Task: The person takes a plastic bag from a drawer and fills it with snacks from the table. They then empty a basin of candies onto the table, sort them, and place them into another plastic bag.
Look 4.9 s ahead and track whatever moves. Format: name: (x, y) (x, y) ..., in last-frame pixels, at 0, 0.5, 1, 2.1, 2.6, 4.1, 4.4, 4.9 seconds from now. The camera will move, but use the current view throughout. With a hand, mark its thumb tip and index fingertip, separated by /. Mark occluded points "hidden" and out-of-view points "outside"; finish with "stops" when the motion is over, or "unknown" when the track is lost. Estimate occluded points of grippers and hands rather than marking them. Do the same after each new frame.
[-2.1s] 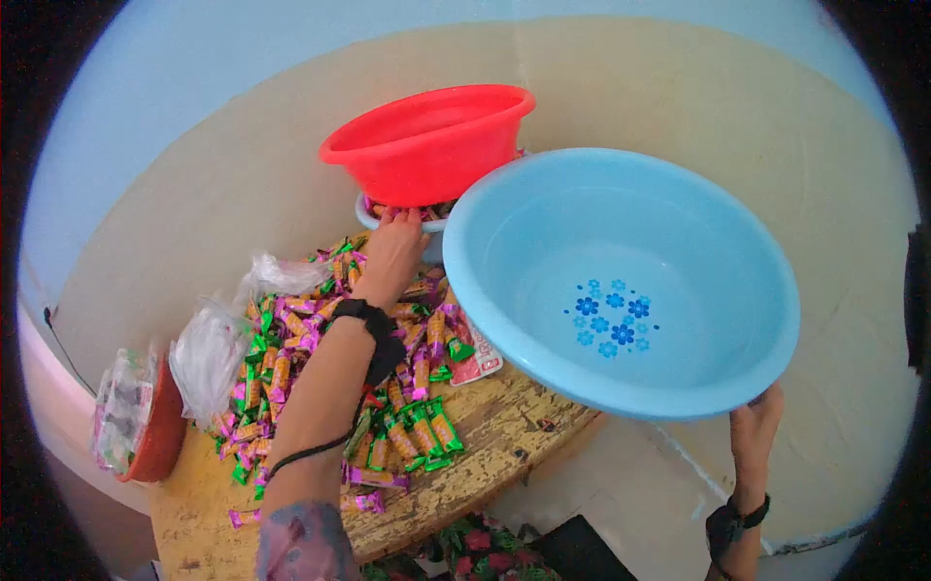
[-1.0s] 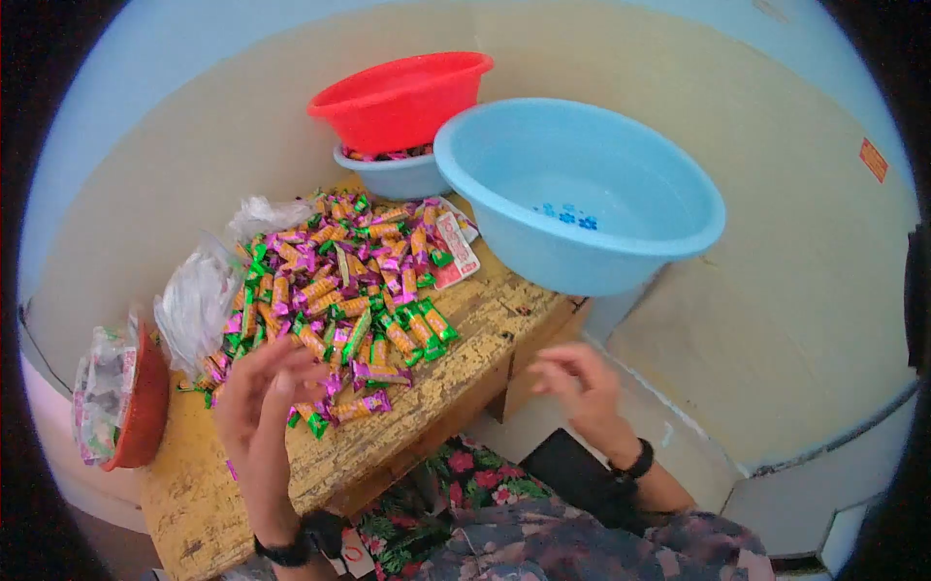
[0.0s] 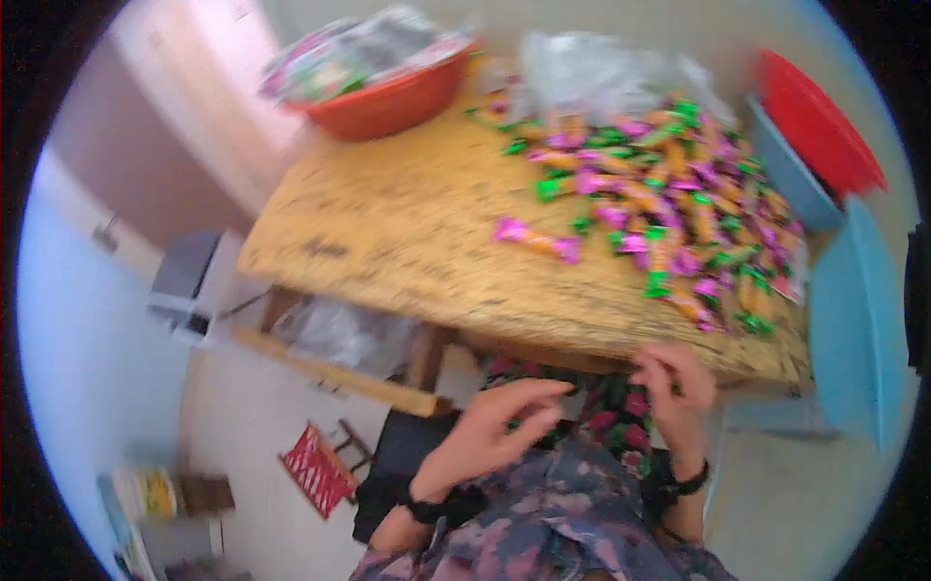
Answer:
clear zip bag with white label: hidden hidden hidden (564, 403) (553, 367) (574, 256) stops
green and orange wrapped snack: hidden hidden hidden hidden hidden (679, 258) (666, 264) (646, 302)
left hand: (554, 416)/(563, 385) (418, 400)/(401, 373) (365, 384)/(359, 358) (501, 438)/(506, 425) (464, 359)/(464, 347) (618, 305)/(594, 288) (617, 299)/(598, 290) (598, 298)/(593, 300)
right hand: (643, 364)/(646, 353) (645, 365)/(646, 350) (637, 371)/(638, 361) (610, 348)/(610, 345) (636, 330)/(633, 329) (668, 299)/(688, 273) (659, 298)/(685, 272) (656, 336)/(671, 306)

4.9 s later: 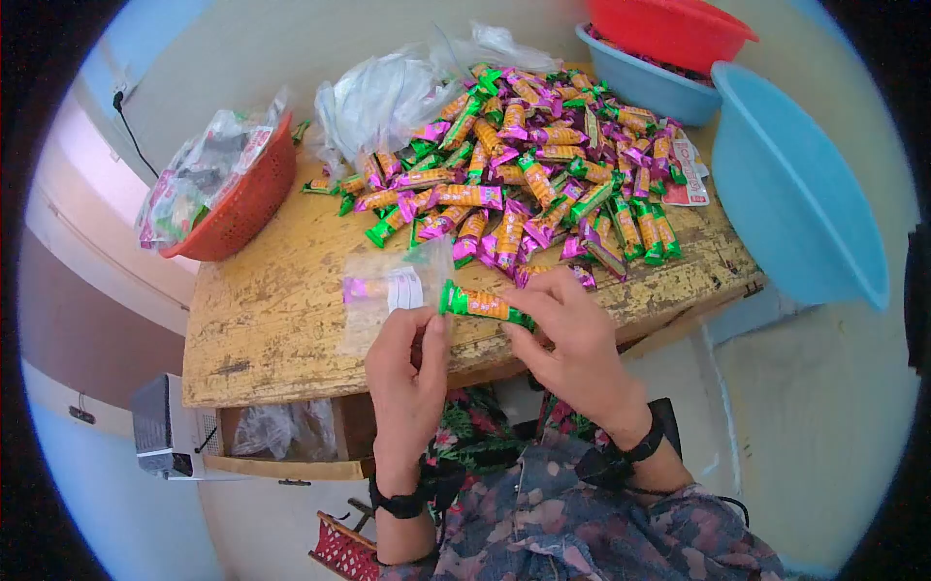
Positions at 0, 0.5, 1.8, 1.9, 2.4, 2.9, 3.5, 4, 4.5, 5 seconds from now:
clear zip bag with white label: (397, 298) (426, 307) (415, 300) (419, 296) (410, 304) (404, 308) (426, 312) (429, 298) (431, 299) (422, 310)
green and orange wrapped snack: (484, 304) (479, 323) (397, 318) (399, 316) (395, 321) (398, 327) (402, 335) (404, 327) stops
green and orange wrapped snack: hidden hidden hidden hidden (621, 175) (481, 294) (414, 307) (410, 300) (418, 298) (404, 300)
green and orange wrapped snack: (647, 231) (647, 231) (647, 231) (647, 231) (647, 231) (647, 231) (647, 231) (647, 231) (647, 231) (626, 257)
left hand: (437, 322)/(438, 324) (475, 338)/(476, 327) (455, 319)/(453, 319) (457, 318)/(455, 318) (453, 325)/(452, 320) (456, 333)/(452, 320) (485, 337)/(477, 323) (506, 327)/(471, 302) (478, 334)/(464, 311) (476, 347)/(450, 333)
right hand: (516, 331)/(512, 295) (518, 341)/(505, 308) (631, 267)/(635, 237) (639, 247)/(637, 215) (633, 200)/(630, 170) (526, 310)/(510, 280) (480, 300)/(470, 261) (573, 298)/(565, 282) (671, 252)/(681, 235) (647, 295)/(657, 269)

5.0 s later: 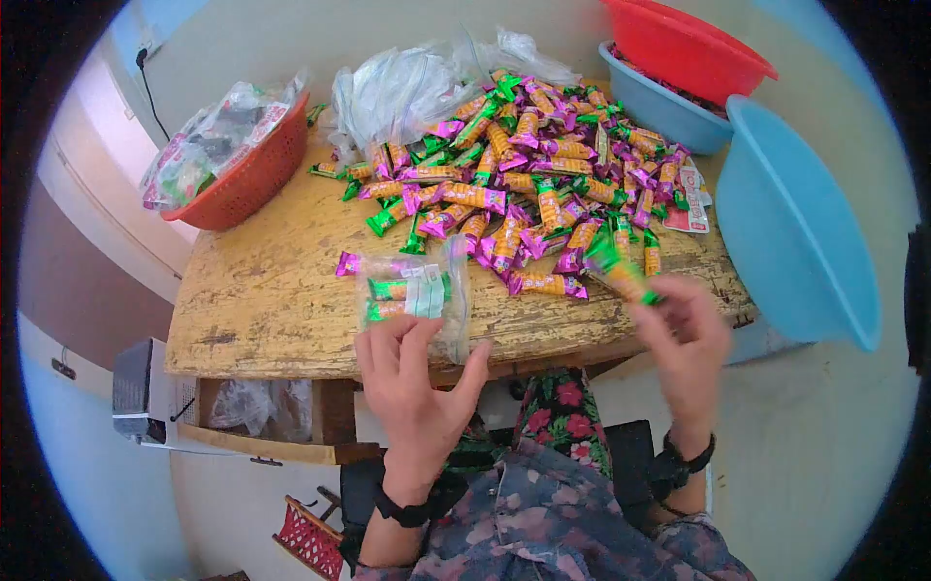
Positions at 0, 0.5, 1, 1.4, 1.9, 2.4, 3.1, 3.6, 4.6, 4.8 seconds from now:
clear zip bag with white label: (415, 301) (406, 307) (413, 316) (410, 316) (431, 298) (435, 303) (423, 306) (423, 319) (431, 318) (429, 309)
green and orange wrapped snack: (399, 289) (395, 291) (398, 300) (401, 296) (413, 282) (418, 282) (416, 282) (417, 293) stops
green and orange wrapped snack: (621, 273) (483, 335) (429, 341) (396, 347) hidden hidden (410, 330) (397, 349) hidden hidden
green and orange wrapped snack: (652, 254) (652, 254) (652, 254) (652, 254) (652, 254) (652, 258) (517, 324) (471, 330) (458, 335) (458, 338)
left hand: (464, 344)/(440, 327) (453, 352)/(448, 343) (472, 362)/(465, 344) (385, 356)/(330, 315) (429, 345)/(420, 313) (427, 346)/(402, 305) (465, 346)/(454, 339) (499, 352)/(494, 341) (453, 361)/(434, 316) (467, 363)/(439, 313)
right hand: (638, 312)/(650, 288) (512, 356)/(512, 330) (474, 339)/(455, 315) (459, 341)/(458, 316) (488, 311)/(495, 300) (646, 277)/(669, 266) (547, 344)/(549, 316) (511, 346)/(499, 324) (497, 313)/(505, 302) (477, 319)/(484, 307)

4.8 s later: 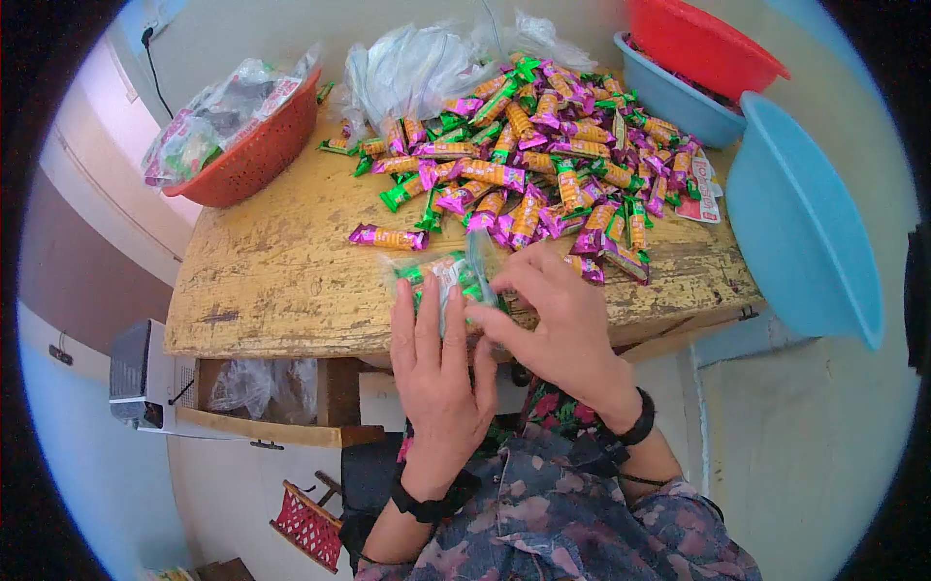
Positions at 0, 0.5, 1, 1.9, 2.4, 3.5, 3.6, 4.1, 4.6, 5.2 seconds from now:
clear zip bag with white label: (448, 285) (451, 297) (434, 267) (386, 267) (389, 265) (400, 280) stops
green and orange wrapped snack: (428, 270) (434, 270) hidden hidden (379, 242) (395, 252) stops
green and orange wrapped snack: (569, 186) (569, 186) (569, 186) (596, 192) (501, 277) hidden hidden hidden hidden hidden
large bundle of whitish plastic bags: (413, 73) (413, 73) (413, 73) (413, 73) (413, 73) (413, 73) (413, 73) (435, 72) (416, 66) (237, 123)
left hand: (484, 341)/(458, 288) (479, 357)/(445, 293) (465, 326)/(451, 273) (375, 316)/(382, 266) (427, 296)/(413, 286) (366, 148)/(319, 92) (392, 105)/(334, 37) (448, 97)/(422, 52) (422, 74)/(404, 68) (232, 128)/(245, 112)
right hand: (498, 295)/(505, 283) (528, 292)/(542, 286) (476, 303)/(467, 272) (610, 227)/(624, 202) (528, 309)/(532, 279) (583, 307)/(587, 290) (589, 310)/(597, 290) (584, 317)/(602, 278) (572, 327)/(587, 275) (577, 321)/(581, 298)

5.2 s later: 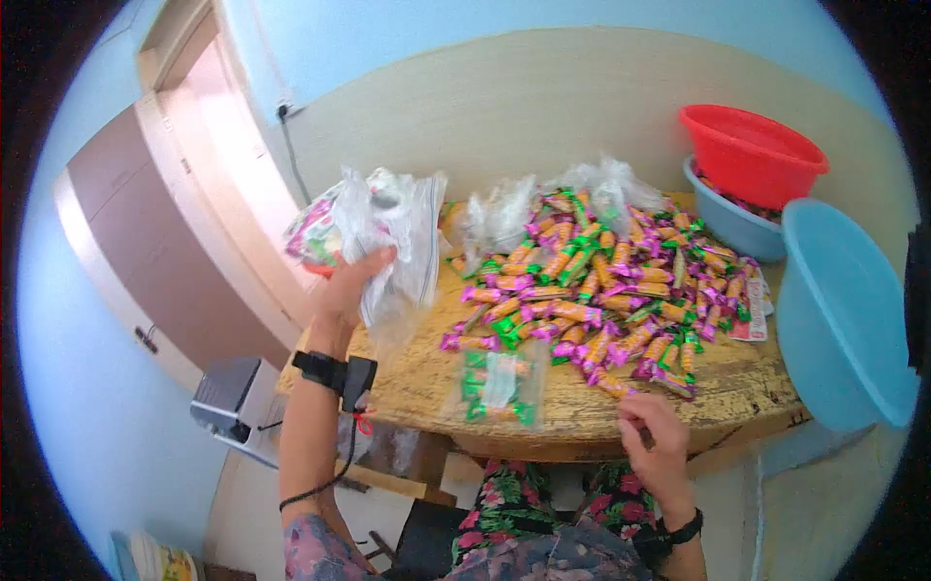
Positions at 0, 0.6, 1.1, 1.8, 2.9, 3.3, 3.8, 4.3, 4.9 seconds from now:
large bundle of whitish plastic bags: (390, 247) (413, 266) (420, 262) (342, 407) (378, 442) stops
crumpled clear plastic bag: (498, 215) (498, 215) (498, 215) (498, 215) (498, 215) (498, 215) (518, 202) (498, 209) (367, 280)
left hand: (386, 250)/(393, 235) (413, 256)/(425, 264) (413, 261)/(410, 247) (326, 417)/(319, 395) (387, 456)/(373, 421) (455, 331)/(442, 260) (515, 239)/(510, 176) (495, 223)/(490, 212) (380, 289)/(385, 267)

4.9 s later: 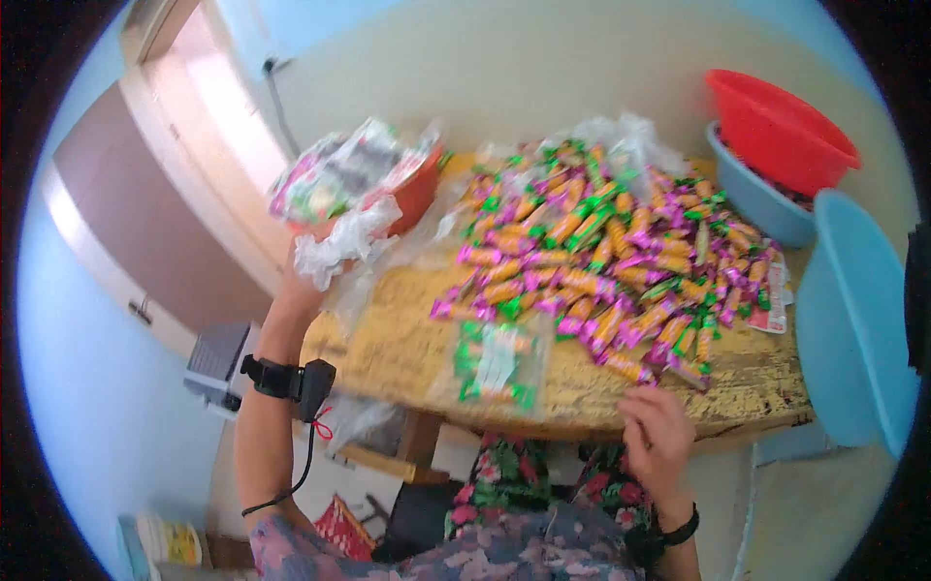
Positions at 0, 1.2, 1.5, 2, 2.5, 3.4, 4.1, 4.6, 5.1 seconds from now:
crumpled clear plastic bag: (346, 244) (380, 411) (388, 424) stops
small thin clear plastic bag: (429, 235) (429, 235) (429, 235) (429, 235) (437, 239) (484, 169) (496, 149) (466, 113) (465, 186)
left hand: (361, 254)/(368, 228) (370, 401)/(380, 381) (361, 424)/(364, 386) (368, 337)/(363, 295) (431, 260)/(424, 240) (478, 178)/(467, 172) (498, 166)/(478, 156) (476, 115)/(463, 115) (460, 193)/(456, 179)

